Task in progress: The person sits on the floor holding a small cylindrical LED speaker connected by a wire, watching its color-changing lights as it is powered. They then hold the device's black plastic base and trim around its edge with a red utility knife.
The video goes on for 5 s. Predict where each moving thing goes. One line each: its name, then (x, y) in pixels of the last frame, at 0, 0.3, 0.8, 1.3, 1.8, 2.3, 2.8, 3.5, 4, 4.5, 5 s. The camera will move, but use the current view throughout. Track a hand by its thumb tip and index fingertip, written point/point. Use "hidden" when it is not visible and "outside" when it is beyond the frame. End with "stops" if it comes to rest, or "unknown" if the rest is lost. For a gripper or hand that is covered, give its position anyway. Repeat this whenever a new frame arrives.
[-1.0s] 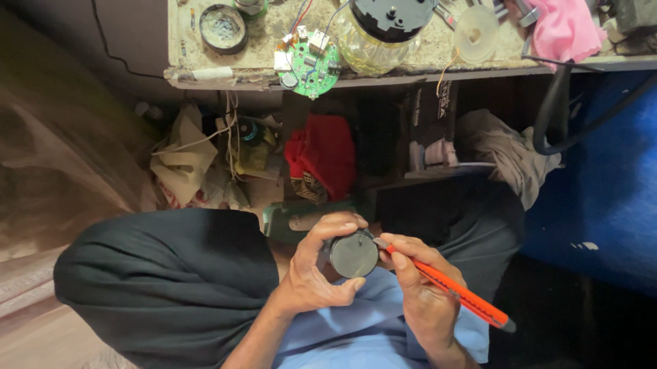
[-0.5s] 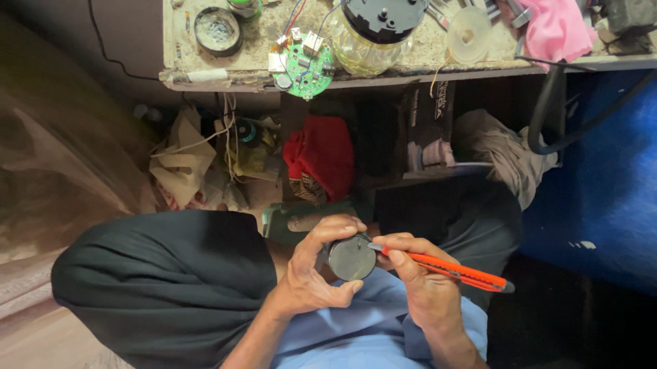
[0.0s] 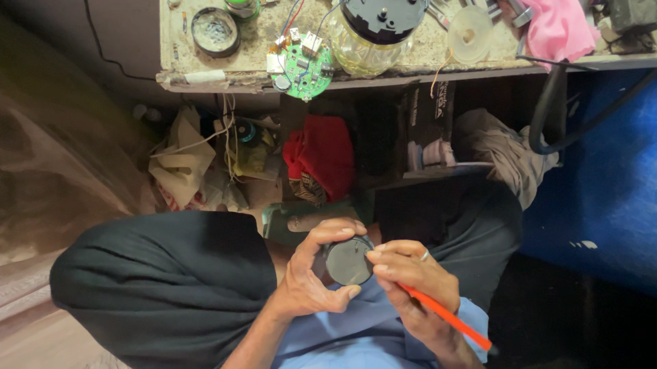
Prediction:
small clear LED speaker with black base: (349, 261) (349, 261) (351, 262) (352, 264) (351, 261) (352, 263) (339, 247) (343, 251) (345, 243) stops
red utility knife: (435, 306) (435, 310) (445, 279) (441, 259) (449, 274) (454, 261) (466, 248) (461, 248) (450, 249) (432, 282) (431, 282)
left hand: (358, 293)/(350, 233) (358, 295)/(350, 234) (359, 288)/(352, 235) (359, 290)/(355, 237) (359, 288)/(352, 235) (357, 291)/(354, 235) (302, 233)/(346, 206) (312, 248)/(350, 211) (368, 260)/(343, 213) stops
right hand: (377, 277)/(378, 265) (382, 279)/(386, 266) (397, 262)/(395, 248) (395, 258)/(388, 249) (400, 267)/(397, 252) (404, 257)/(398, 247) (432, 241)/(422, 229) (429, 240)/(418, 229) (414, 240)/(405, 227) (376, 268)/(378, 258) (380, 270)/(379, 261)

